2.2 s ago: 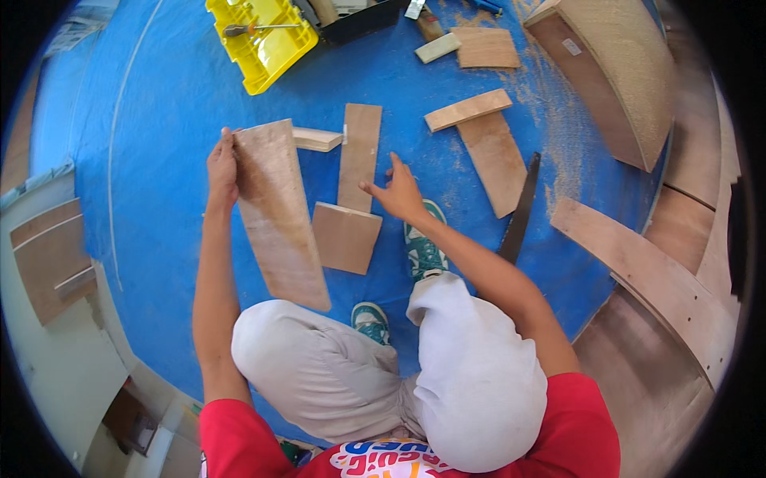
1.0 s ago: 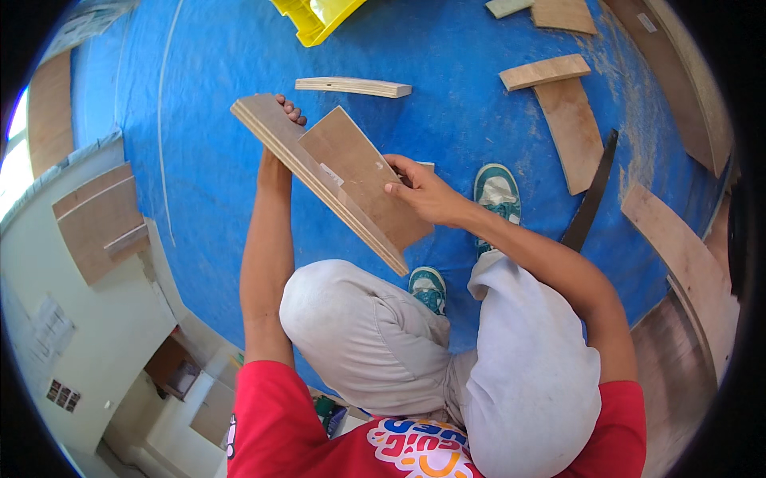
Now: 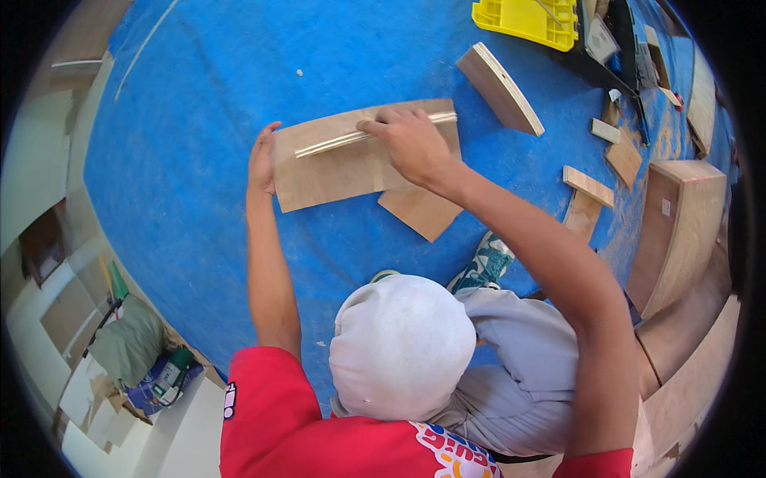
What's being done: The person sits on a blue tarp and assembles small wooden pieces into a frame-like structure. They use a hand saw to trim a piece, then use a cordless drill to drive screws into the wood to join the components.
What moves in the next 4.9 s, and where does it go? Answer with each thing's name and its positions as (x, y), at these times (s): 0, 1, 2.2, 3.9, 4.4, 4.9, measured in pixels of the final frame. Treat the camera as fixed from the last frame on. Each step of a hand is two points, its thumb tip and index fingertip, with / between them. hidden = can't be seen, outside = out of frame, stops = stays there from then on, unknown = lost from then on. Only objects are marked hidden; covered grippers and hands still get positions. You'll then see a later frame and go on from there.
large rectangular plywood board: (359, 165) (383, 110) stops
narrow plywood plank: (369, 134) (370, 113) (359, 111) (356, 113) (446, 123) (607, 198)
larger square plywood panel: (500, 90) (484, 69) (410, 85) (473, 86) (512, 102) (512, 102)
hand saw with wooden handle: (539, 295) (539, 295) (539, 295) (539, 295) (539, 295) (520, 289)
left hand: (267, 129)/(278, 123) (363, 132)/(360, 109) (339, 133)/(344, 116) (359, 125)/(354, 117) (435, 143)/(435, 119) (594, 210)/(604, 190)
right hand: (385, 138)/(361, 129) (485, 78)/(496, 49) (432, 127)/(433, 103) (469, 119)/(477, 108) (543, 254)/(562, 244) (482, 304)/(502, 329)

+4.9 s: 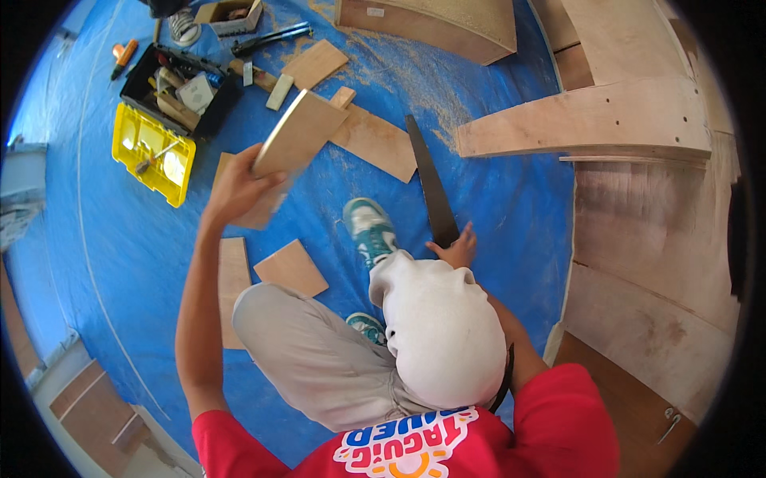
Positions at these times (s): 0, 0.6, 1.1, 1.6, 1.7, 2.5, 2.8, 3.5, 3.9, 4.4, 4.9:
narrow plywood plank: (285, 149) (352, 185) (368, 222) (364, 227) (364, 229) (365, 221) (363, 230) stops
hand saw with wooden handle: (436, 197) (449, 217) (442, 256) (421, 230) (419, 230) (428, 242) (442, 258) (415, 214) (440, 203) (418, 218) (417, 224)
left hand: (282, 176)/(276, 153) (350, 196)/(347, 178) (370, 224)/(371, 211) (364, 230)/(367, 218) (364, 231)/(367, 218) (365, 229)/(365, 218) (363, 233)/(367, 220) (363, 233)/(366, 222) (366, 229)/(366, 220) (374, 226)/(369, 220) (378, 223)/(368, 220)
right hand: (432, 243)/(472, 227) (467, 288)/(473, 289) (452, 296)/(462, 296) (446, 296)/(458, 299) (446, 296)/(457, 300) (464, 306)/(474, 309) (478, 321)/(486, 321) (443, 282)/(452, 282) (458, 276)/(467, 279) (442, 283)/(454, 286) (442, 292)/(454, 295)

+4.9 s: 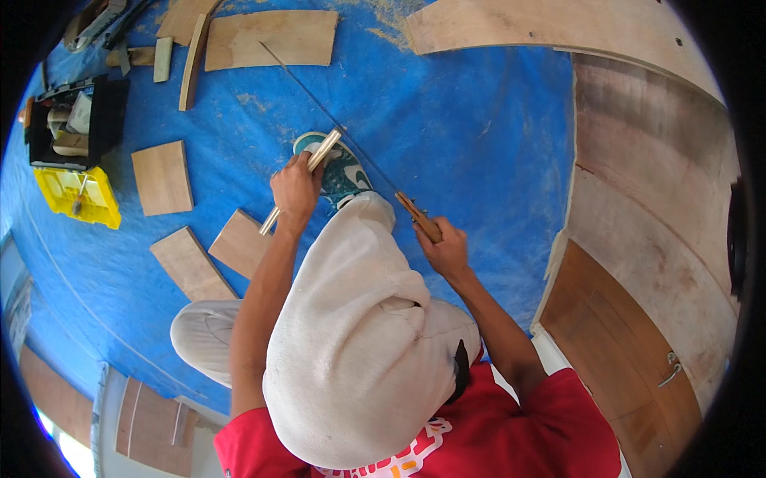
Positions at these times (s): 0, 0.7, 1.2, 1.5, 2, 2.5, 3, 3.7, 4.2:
narrow plywood plank: (305, 174) (306, 178) (252, 156) (140, 208) (189, 285) (199, 288) (202, 284) stops
larger square plywood panel: (162, 178) (162, 178) (162, 178) (162, 178) (162, 178) (162, 178) (166, 180) (150, 293) (155, 297)
hand saw with wooden handle: (367, 159) (443, 235) (493, 263) (405, 133) (300, 47) (208, 128) stops
left hand: (322, 163)/(310, 162) (324, 172)/(317, 164) (275, 143)/(261, 140) (151, 213)/(138, 198) (193, 281)/(187, 279) (200, 285)/(193, 283) (205, 283)/(199, 282) stops
right hand: (417, 233)/(433, 234) (448, 253)/(460, 252) (486, 259)/(498, 259) (422, 151)/(440, 154) (379, 114)/(390, 94) (255, 152)/(233, 125) (187, 175)/(179, 121) (163, 269)/(146, 262) (165, 273)/(148, 266)

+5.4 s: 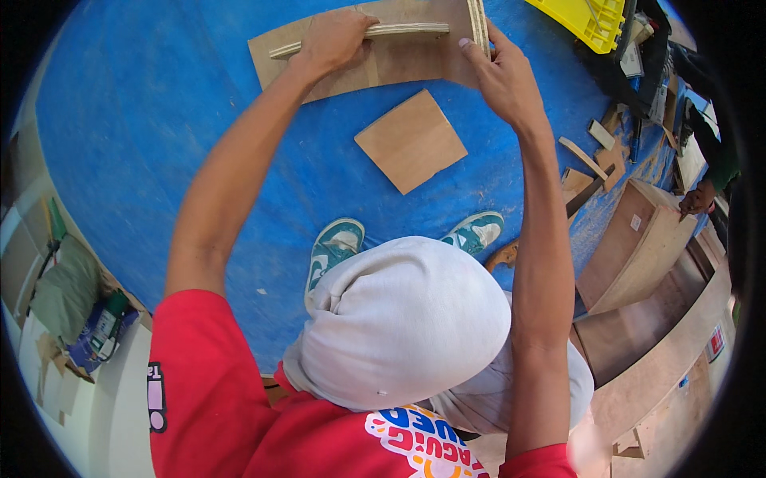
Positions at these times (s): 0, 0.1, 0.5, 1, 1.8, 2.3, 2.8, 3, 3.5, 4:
larger square plywood panel: (469, 30) (470, 32) (470, 29) (444, 17) (423, 27) (446, 33) (452, 32) (454, 30) (452, 28) (458, 30)
left hand: (366, 43)/(375, 25) (366, 43)/(373, 24) (364, 42)/(372, 26) (358, 43)/(361, 33) (357, 48)/(359, 33) (363, 43)/(368, 34) (366, 45)/(369, 34) (365, 44)/(370, 33) (378, 53)/(367, 2) (391, 165)/(366, 114)
right hand: (464, 38)/(472, 15) (463, 38)/(471, 17) (460, 36)/(469, 9) (441, 55)/(462, 39) (441, 68)/(454, 40) (445, 74)/(453, 45) (445, 74)/(449, 58) (445, 73)/(448, 59) (442, 72)/(449, 52) (436, 77)/(452, 54)

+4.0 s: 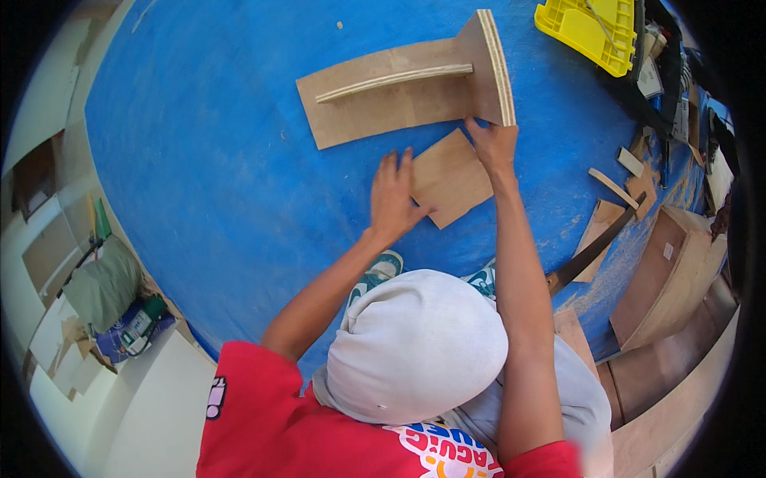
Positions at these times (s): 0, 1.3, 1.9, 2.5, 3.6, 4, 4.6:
larger square plywood panel: (486, 68) (489, 72) (490, 70) (512, 72) (506, 74) (514, 73) (497, 73)
smaller square plywood panel: (451, 178) (307, 106) (306, 109) (350, 99) (338, 105) (351, 100) (325, 108)
left hand: (429, 200)/(405, 152) (316, 127)/(295, 110) (320, 120)/(295, 104) (361, 147)/(339, 130) (339, 152)/(306, 79) (341, 137)/(307, 83) (361, 141)/(318, 95)
right hand: (468, 116)/(481, 93) (478, 112)/(484, 107) (474, 114)/(481, 103) (490, 126)/(504, 110) (485, 114)/(490, 105) (487, 119)/(494, 106) (479, 116)/(487, 106)

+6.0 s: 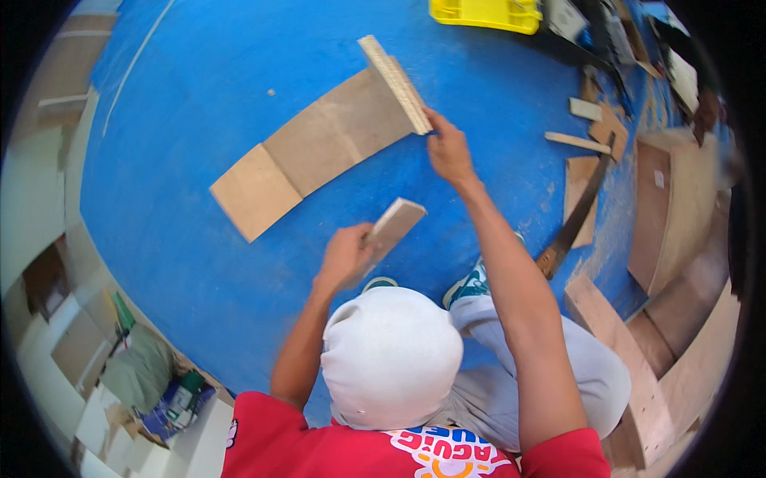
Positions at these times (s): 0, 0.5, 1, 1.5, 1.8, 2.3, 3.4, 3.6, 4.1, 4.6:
large rectangular plywood board: (335, 134) (338, 124) (345, 145) (388, 120) (404, 113) (420, 103) (432, 111) (457, 111) (403, 129) (450, 113)
larger square plywood panel: (395, 84) (382, 65) (425, 109) (450, 122) (460, 128) (459, 118) (443, 135) (456, 147) (473, 152) (493, 158)
left hand: (375, 237)/(373, 225) (343, 156)/(310, 106) (337, 142)/(325, 117) (370, 140)/(372, 120) (391, 145)/(382, 111) (410, 123)/(425, 79) (411, 142)/(477, 106) (427, 142)/(494, 122) (409, 166)/(468, 144) (472, 115)/(500, 85)
right hand: (430, 127)/(427, 102) (379, 85)/(394, 65) (439, 138)/(445, 118) (467, 145)/(472, 129) (470, 147)/(477, 132) (464, 145)/(478, 118) (442, 137)/(450, 116) (447, 149)/(452, 128) (440, 148)/(445, 126) (506, 175)/(515, 153)

